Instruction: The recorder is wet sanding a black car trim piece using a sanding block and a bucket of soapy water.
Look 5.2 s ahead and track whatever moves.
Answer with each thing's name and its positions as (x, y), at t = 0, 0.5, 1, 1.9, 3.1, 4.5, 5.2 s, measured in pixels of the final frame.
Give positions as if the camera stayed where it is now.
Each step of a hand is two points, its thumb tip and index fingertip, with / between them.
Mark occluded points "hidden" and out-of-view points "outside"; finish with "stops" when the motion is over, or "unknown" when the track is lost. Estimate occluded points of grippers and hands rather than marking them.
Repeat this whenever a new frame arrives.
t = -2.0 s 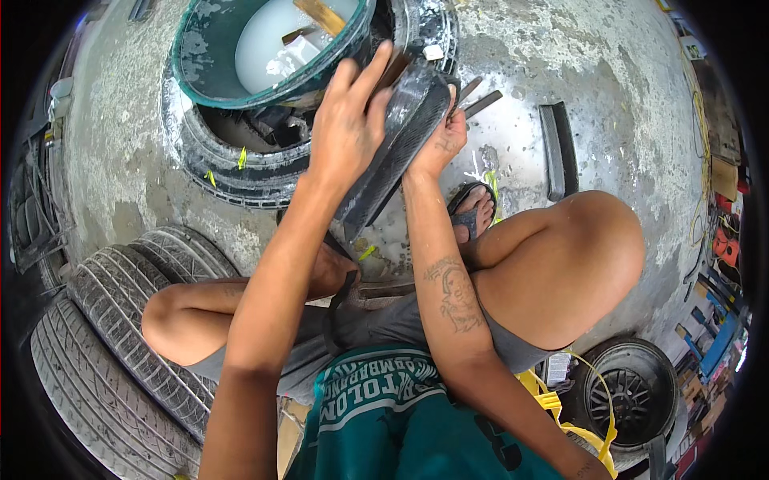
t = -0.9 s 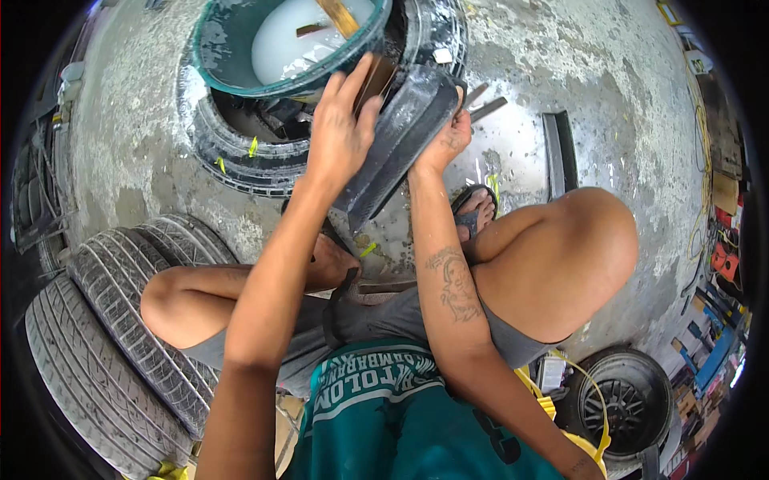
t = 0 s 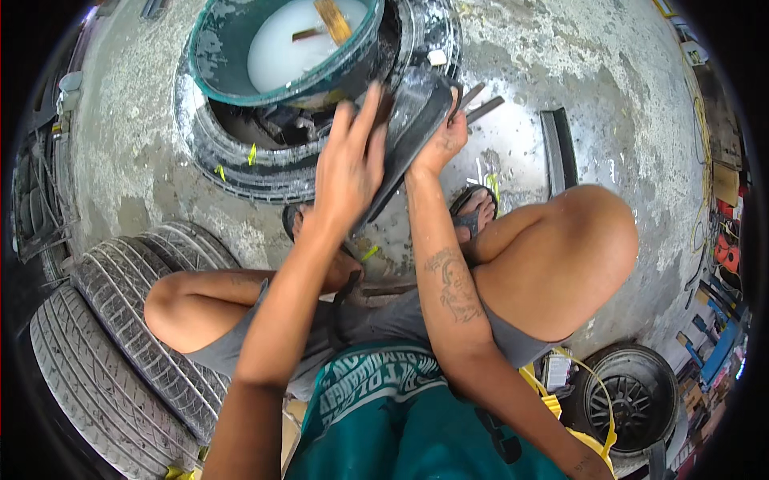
black car trim piece: (406, 134) (406, 142) (405, 144) (410, 154) (397, 134) (360, 133) (360, 133)
brown sanding block: (377, 115) (396, 79) (368, 139) hidden (311, 196) (320, 198) (344, 188)
dark sandpaper sheet: (382, 107) (402, 70) (373, 130) hidden (310, 177) (325, 168) (352, 173)
left hand: (380, 127)/(377, 84) (396, 98)/(397, 54) (366, 159)/(373, 114) (331, 77)/(336, 72) (309, 180)/(298, 150) (325, 193)/(293, 147) (353, 207)/(323, 165)
right hand: (456, 91)/(436, 120) (453, 96)/(434, 122) (455, 99)/(431, 111) (471, 114)/(450, 123) (469, 87)/(477, 95) (348, 155)/(351, 146) (378, 161)/(357, 162)

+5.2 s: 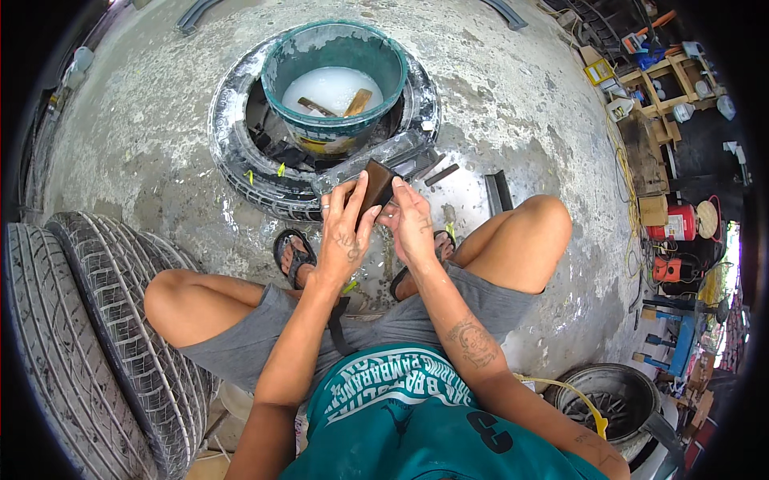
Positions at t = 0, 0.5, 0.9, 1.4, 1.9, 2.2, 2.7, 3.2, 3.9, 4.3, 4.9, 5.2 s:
brown sanding block: (370, 194) (322, 195) (321, 196) (360, 198) (362, 199) (372, 200) (317, 183) (359, 210) (348, 192) (363, 213) (365, 213) (372, 213)
dark sandpaper sheet: (379, 184) (383, 189) (373, 194) (367, 187) (369, 187) (379, 190) (321, 173) (366, 187) (353, 189) (369, 208) (370, 208) (378, 207)
small white soap piece: (427, 125) (427, 125) (427, 125) (427, 125) (427, 125) (427, 125) (427, 125) (427, 125) (428, 126) (352, 159) (415, 123) (438, 111)
left hand: (374, 210)/(363, 172) (320, 177)/(317, 159) (338, 194)/(323, 166) (369, 217)/(346, 157) (369, 220)/(348, 157) (380, 228)/(356, 162) (335, 194)/(313, 158) (367, 215)/(354, 175) (346, 207)/(340, 174) (372, 227)/(339, 180) (373, 224)/(341, 179) (378, 225)/(348, 178)
right hand: (398, 177)/(380, 179) (410, 175)/(392, 179) (399, 175)/(378, 182) (388, 184)/(367, 180) (391, 188)/(371, 176) (373, 192)/(374, 182) (414, 175)/(416, 171) (368, 188)/(368, 168) (418, 128)/(427, 121) (352, 162)/(353, 152) (393, 134)/(395, 128) (431, 117)/(437, 104)

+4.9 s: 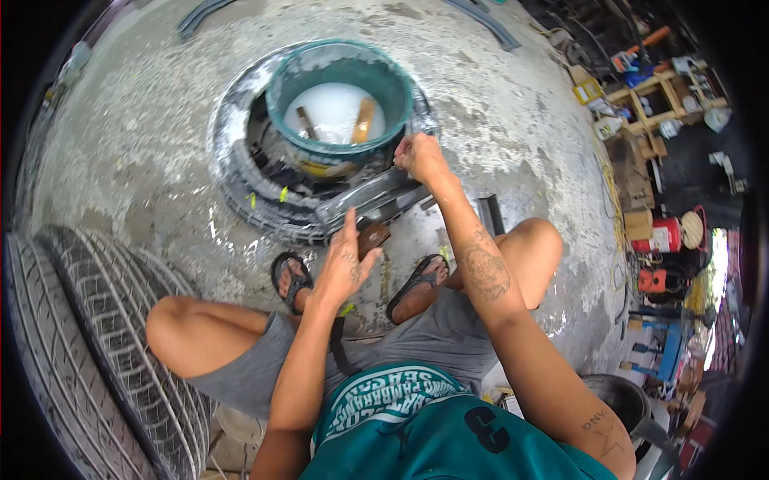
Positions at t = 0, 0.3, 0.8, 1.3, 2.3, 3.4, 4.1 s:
black car trim piece: (374, 202) (374, 202) (440, 196) (457, 188) (472, 158) (461, 163) (470, 163)
brown sanding block: (370, 240) (377, 239) (377, 246) (358, 198) (413, 175) (359, 212) (435, 164)
dark sandpaper sheet: (375, 235) (383, 234) (384, 240) (364, 194) (419, 175) (365, 211) (441, 163)
small white soap piece: (419, 149) (441, 137) stops
left hand: (378, 251)/(347, 205) (382, 251)/(355, 204) (384, 257)/(358, 213) (358, 216)/(368, 185) (401, 194)/(421, 174) (360, 220)/(381, 200) (426, 181)/(443, 164)
right hand: (397, 159)/(400, 153) (433, 142)/(440, 129) (425, 176)/(435, 183) (440, 180)/(445, 174) (448, 180)/(442, 174) stops

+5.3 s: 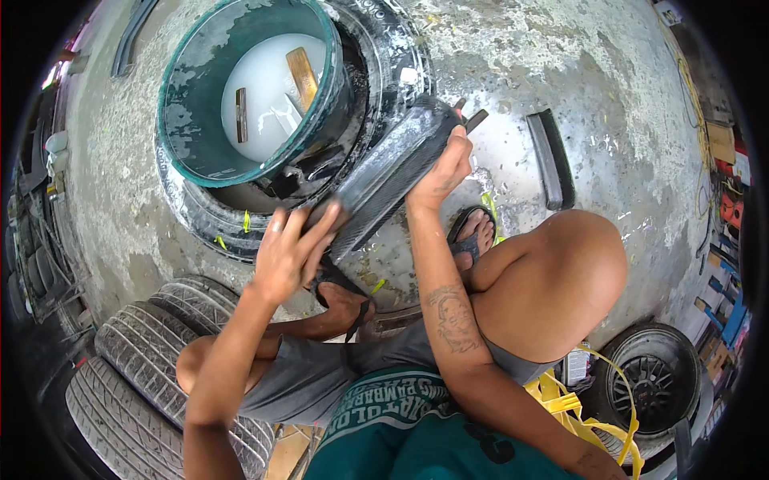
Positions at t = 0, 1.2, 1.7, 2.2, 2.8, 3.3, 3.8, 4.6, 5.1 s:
brown sanding block: (322, 221) (418, 101) (357, 113) (293, 132) (373, 166) (370, 176) (337, 234) (367, 177) (356, 200)
dark sandpaper sheet: (329, 216) (427, 97) (365, 107) (302, 125) (380, 159) (377, 170) (343, 228) (373, 170) (362, 193)
left hand: (339, 221)/(351, 187) (413, 124)/(423, 80) (288, 90)/(284, 85) (306, 156)/(294, 104) (383, 184)/(395, 147) (381, 187)/(392, 150) (351, 237)/(361, 204) (374, 195)/(388, 158) (367, 208)/(378, 173)
right hand: (459, 127)/(449, 111) (455, 125)/(446, 110) (457, 136)/(439, 113) (449, 122)/(448, 108) (457, 115)/(426, 116) (461, 120)/(424, 122) (460, 113)/(440, 106) (457, 107)/(439, 101) (460, 107)/(426, 115)

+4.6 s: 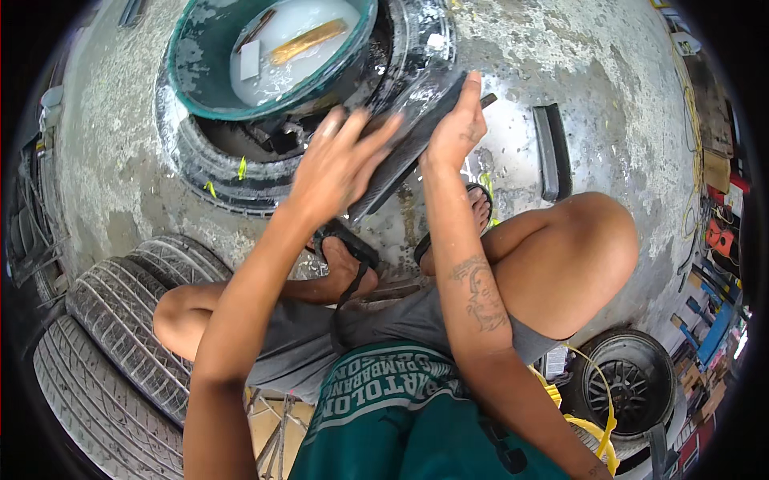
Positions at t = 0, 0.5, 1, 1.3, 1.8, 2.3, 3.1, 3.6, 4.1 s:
brown sanding block: (375, 132) (360, 155) (345, 180) (380, 122) (299, 184) (346, 155) (364, 141) (377, 104) (354, 145)
dark sandpaper sheet: (382, 126) (368, 149) (352, 175) (387, 117) (302, 173) (354, 149) (371, 135) (385, 98) (360, 138)
left hand: (379, 152)/(400, 115) (370, 166)/(387, 128) (352, 189)/(369, 154) (382, 150)/(397, 111) (323, 191)/(295, 153) (353, 181)/(358, 144) (365, 162)/(373, 123) (378, 136)/(380, 97) (367, 161)/(361, 121)
right hand: (472, 78)/(452, 72) (476, 78)/(439, 82) (475, 81)/(442, 81) (475, 76)/(447, 75) (476, 71)/(451, 66) (469, 74)/(456, 73) (472, 76)/(452, 72) (467, 75)/(444, 71) (472, 79)/(451, 73)

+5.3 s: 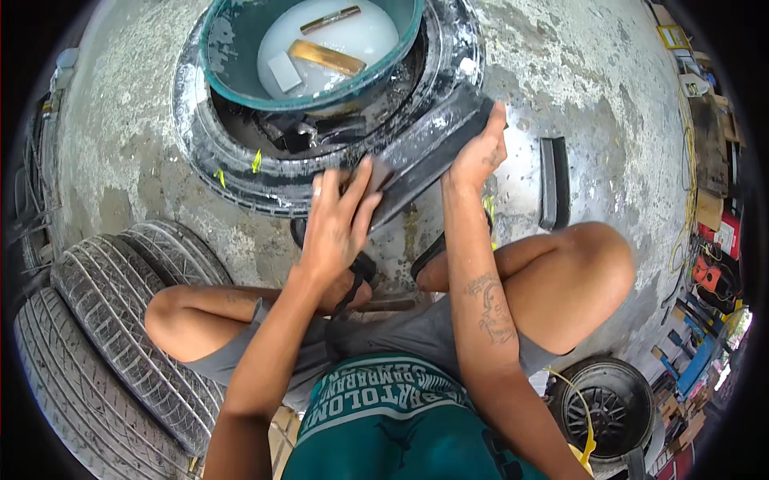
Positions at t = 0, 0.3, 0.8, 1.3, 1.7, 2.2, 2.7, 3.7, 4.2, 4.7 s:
black car trim piece: (429, 150) (420, 154) (418, 158) (387, 158) (420, 156) (422, 154) (427, 157) (425, 153) (420, 151) (416, 152)
brown sanding block: (367, 180) (375, 127) (321, 150) (328, 76) (336, 23) (379, 143) (420, 120) (405, 143) (421, 100) (439, 76)
dark sandpaper sheet: (374, 174) (381, 120) (327, 137) (335, 69) (343, 20) (387, 137) (428, 117) (414, 141) (428, 96) (445, 72)
left hand: (378, 187)/(373, 151) (383, 149)/(376, 115) (326, 154)/(318, 132) (297, 19)/(293, 18) (327, 31)/(329, 10) (386, 164)/(385, 120) (417, 143)/(429, 98) (403, 158)/(414, 121) (425, 117)/(426, 79) (439, 96)/(436, 61)
right hand: (499, 105)/(479, 96) (492, 105)/(468, 97) (503, 104)/(475, 97) (478, 102)/(450, 88) (508, 110)/(481, 99) (480, 108)/(469, 102) (484, 112)/(464, 104) (482, 112)/(474, 104) (478, 109)/(470, 100) (483, 103)/(468, 97)

